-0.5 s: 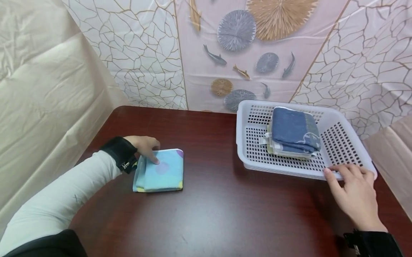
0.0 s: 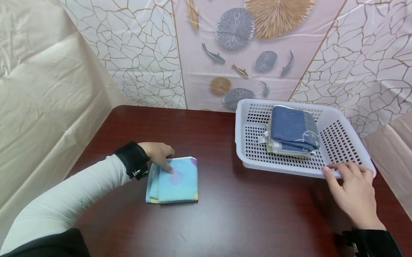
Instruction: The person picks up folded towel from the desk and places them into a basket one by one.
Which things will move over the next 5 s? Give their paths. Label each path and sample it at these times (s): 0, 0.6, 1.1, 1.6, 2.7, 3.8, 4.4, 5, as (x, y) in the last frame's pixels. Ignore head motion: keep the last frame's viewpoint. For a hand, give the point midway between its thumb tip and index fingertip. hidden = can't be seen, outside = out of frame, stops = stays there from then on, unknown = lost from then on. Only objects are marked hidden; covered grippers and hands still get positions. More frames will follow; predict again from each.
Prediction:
light blue folded towel: (173, 181) (190, 187) (211, 195) (220, 199) stops
left hand: (179, 164) (193, 171) (212, 179) (222, 182) (192, 174) (189, 180) (195, 183) (210, 186)
right hand: (331, 168) (330, 166) (330, 166) (329, 166) (367, 174) (283, 187) (262, 186) (252, 187)

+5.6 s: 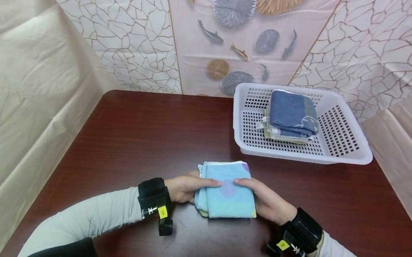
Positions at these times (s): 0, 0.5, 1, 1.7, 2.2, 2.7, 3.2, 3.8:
light blue folded towel: (226, 190) (229, 187) (242, 179) (279, 147) (315, 112) (325, 99) (313, 98) (302, 107)
left hand: (223, 181) (227, 177) (239, 167) (275, 135) (309, 102) (318, 92) (298, 87) (289, 93)
right hand: (235, 176) (239, 174) (254, 164) (296, 135) (333, 102) unknown

